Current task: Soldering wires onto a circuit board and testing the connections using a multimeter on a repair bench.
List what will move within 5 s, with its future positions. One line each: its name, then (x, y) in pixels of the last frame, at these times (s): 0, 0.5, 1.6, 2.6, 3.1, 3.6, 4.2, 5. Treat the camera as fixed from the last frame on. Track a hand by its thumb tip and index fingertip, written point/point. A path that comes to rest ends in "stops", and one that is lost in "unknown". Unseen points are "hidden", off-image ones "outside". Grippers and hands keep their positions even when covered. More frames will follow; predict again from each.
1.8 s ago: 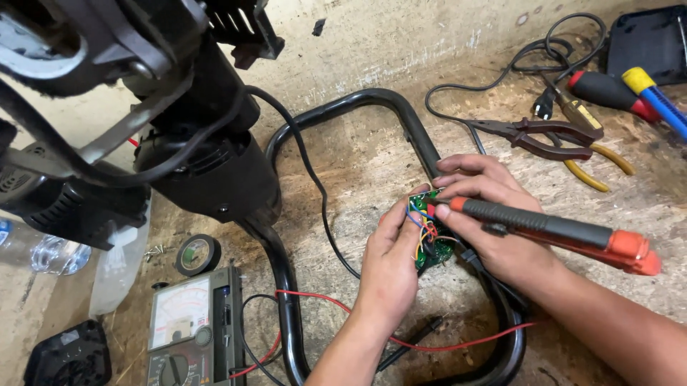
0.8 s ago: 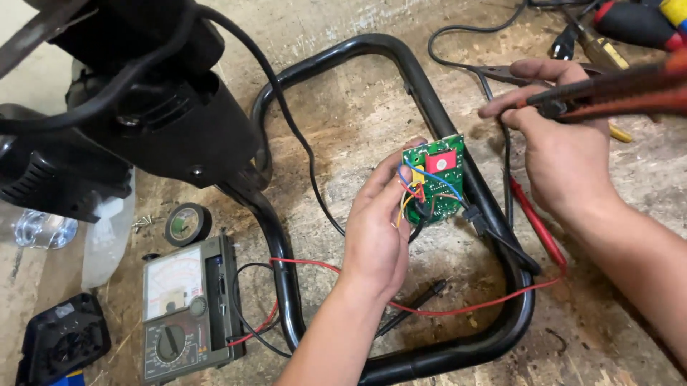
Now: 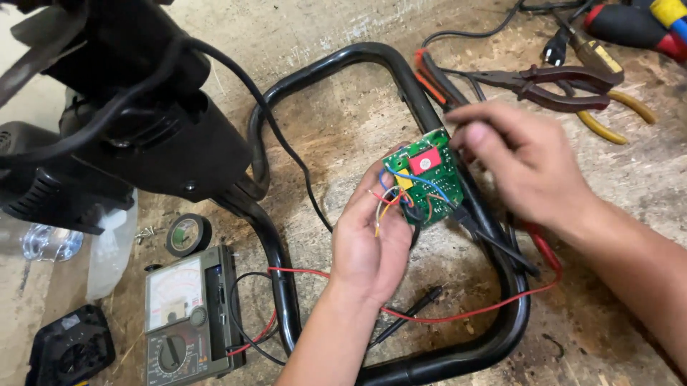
green circuit board: (424, 180) (430, 164) (458, 173) (446, 172) (434, 177) (440, 184) (460, 165) (456, 174)
left hand: (388, 179)/(400, 154) (381, 176)/(393, 150) (370, 178)/(373, 163) (461, 201)/(425, 176) (439, 199)/(435, 179) (454, 211)/(443, 193) (471, 196)/(457, 176) (458, 200)/(450, 191)
right hand: (470, 129)/(453, 116) (442, 166)/(450, 132) (453, 143)/(441, 130) (467, 143)/(448, 122) (451, 151)/(438, 136) (456, 157)/(436, 144) (506, 174)/(505, 163) outside

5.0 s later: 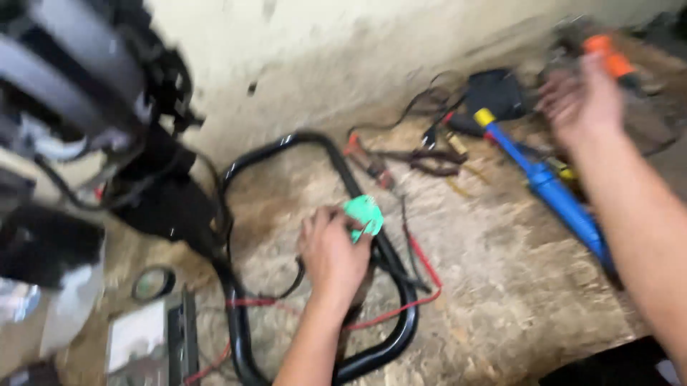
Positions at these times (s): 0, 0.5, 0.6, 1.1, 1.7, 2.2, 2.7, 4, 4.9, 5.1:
green circuit board: (363, 217) (347, 217) (348, 217) (342, 213) (344, 212) (344, 212) (346, 216) (360, 227) stops
orange-handled soldering iron: (603, 51) (508, 99) (476, 154) (488, 207) (444, 225) (437, 228) (467, 192) hidden hidden hidden
yellow-handled cutters: (459, 178) (459, 178) (459, 178) (459, 178) (459, 178) (459, 178) (459, 178) (459, 178) (400, 183) (403, 175)
left hand: (366, 234)/(360, 229) (356, 234)/(349, 236) (355, 233)/(347, 234) (347, 227)/(344, 233) (352, 228)/(345, 231) (352, 227)/(346, 231) (347, 224)/(340, 225) (355, 219)/(358, 216) (345, 212)/(347, 214) (341, 211)/(345, 213)
right hand: (595, 53)/(560, 70) (520, 110)/(507, 102) (506, 172)/(501, 150) (506, 196)/(515, 212) (479, 229)/(463, 219) (472, 236)/(453, 223) (505, 203)/(485, 187) (487, 124)/(484, 130) (401, 182)/(399, 199) (413, 181)/(401, 194)

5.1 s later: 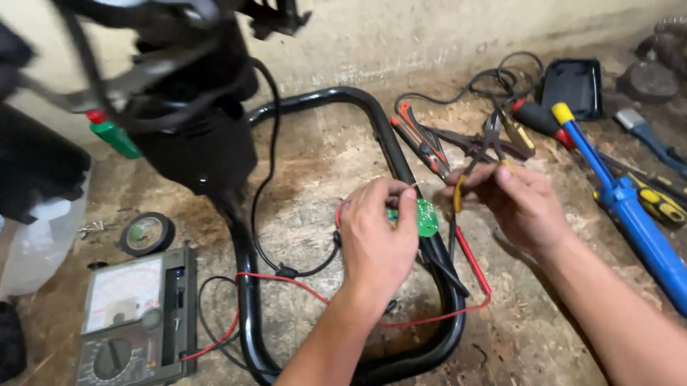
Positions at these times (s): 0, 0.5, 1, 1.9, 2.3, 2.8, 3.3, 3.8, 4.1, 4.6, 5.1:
green circuit board: (422, 218) (425, 218) (422, 219) (430, 223) (430, 224) (429, 223) (431, 224) (431, 223) (435, 222) (436, 210) (456, 201)
yellow-handled cutters: (481, 163) (489, 177) (461, 207) (464, 211) (463, 210) (461, 211) (467, 212) (505, 180) (506, 188) stops
left hand: (407, 193)/(409, 196) (415, 194)/(417, 195) (414, 195)/(416, 193) (424, 202)/(425, 205) (421, 202)/(423, 204) (419, 202)/(421, 204) (424, 200)/(423, 205) (423, 203)/(423, 204) (431, 205)/(434, 203) (427, 224)/(412, 192) (465, 218)/(458, 199)
right hand: (496, 172)/(471, 185) (476, 185)/(471, 159) (452, 220)/(444, 204) (454, 221)/(456, 216) (452, 220)/(454, 215) (452, 221)/(452, 214) (456, 219)/(466, 223) (491, 180)/(516, 196) (457, 212)/(450, 180) (466, 202)/(470, 206) (478, 202)/(472, 207)

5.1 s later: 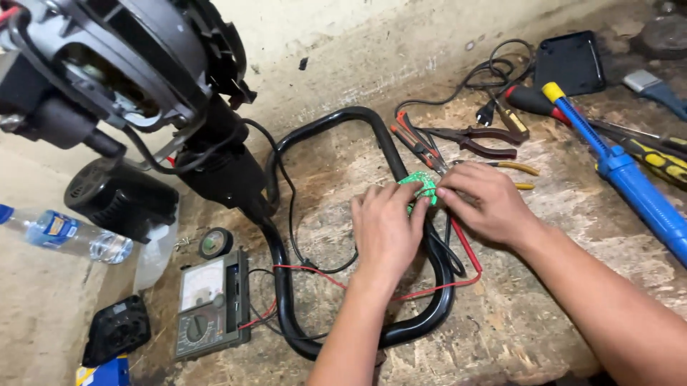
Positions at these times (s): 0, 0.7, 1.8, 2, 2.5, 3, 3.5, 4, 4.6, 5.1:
green circuit board: (420, 190) (419, 205) (409, 198) (416, 207) (414, 200) stops
orange-handled soldering iron: hidden hidden outside (558, 94) (584, 188) (557, 217) stops
left hand: (426, 203)/(422, 188) (413, 205)/(409, 207) (416, 207)/(410, 206) (418, 208)/(412, 207) (424, 215)/(418, 215) stops
right hand: (439, 189)/(436, 193) (424, 223)/(416, 190) outside (589, 118)/(576, 90) (636, 192)/(617, 184) (608, 208)/(588, 211) (609, 209)/(590, 211) (606, 212)/(587, 212) (608, 211)/(587, 212) (615, 211)/(595, 211)

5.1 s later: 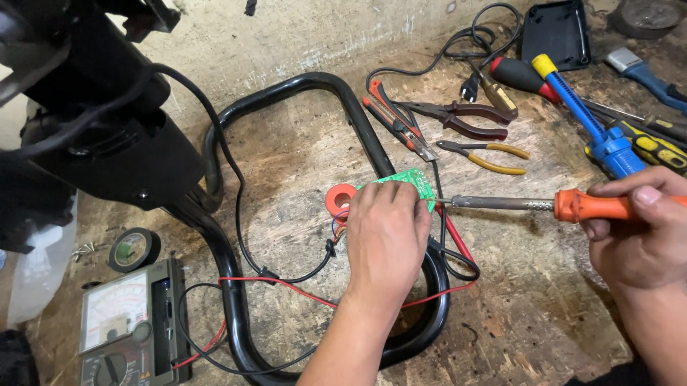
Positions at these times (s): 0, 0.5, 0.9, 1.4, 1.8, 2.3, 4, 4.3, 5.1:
orange-handled soldering iron: (570, 206) (572, 206) (569, 205) (569, 205) (571, 205) (568, 207) (579, 200) (623, 152) outside
right hand: (639, 198)/(608, 197) (642, 200)/(611, 197) (637, 198)/(606, 195) (635, 202)/(605, 197) (641, 200)/(611, 198) (637, 202)/(605, 198) (653, 194)/(618, 196) outside/(686, 147) outside

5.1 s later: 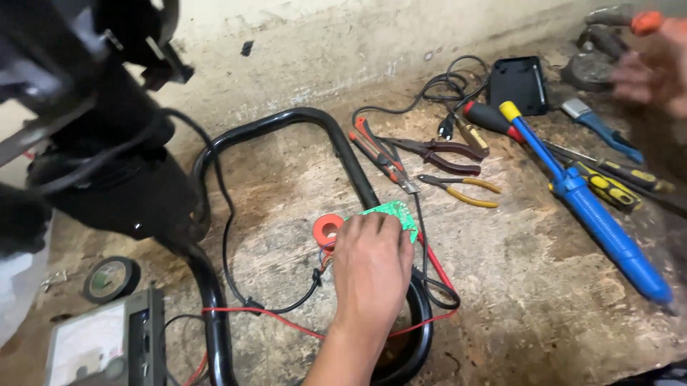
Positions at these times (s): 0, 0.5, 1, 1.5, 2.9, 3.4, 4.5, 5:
green circuit board: (393, 218) (390, 215) (368, 242) (368, 242) (372, 217) stops
red multimeter probe: (437, 265) (437, 265) (437, 265) (477, 306) (463, 236) (460, 237) (451, 239) (453, 237)
blue desoldering pump: (576, 191) (532, 195) stops
left hand: (404, 233)/(395, 231) (407, 229)/(392, 229) outside outside (377, 247)/(358, 193) (373, 252)/(359, 196) (380, 251)/(358, 201) (381, 252)/(358, 201)
right hand: (651, 29)/(626, 47) (452, 187)/(443, 161) (522, 327)/(504, 317) (470, 281)/(462, 265) (406, 221)/(401, 224) (400, 218)/(399, 221) (396, 222)/(396, 219) (405, 219)/(401, 219)

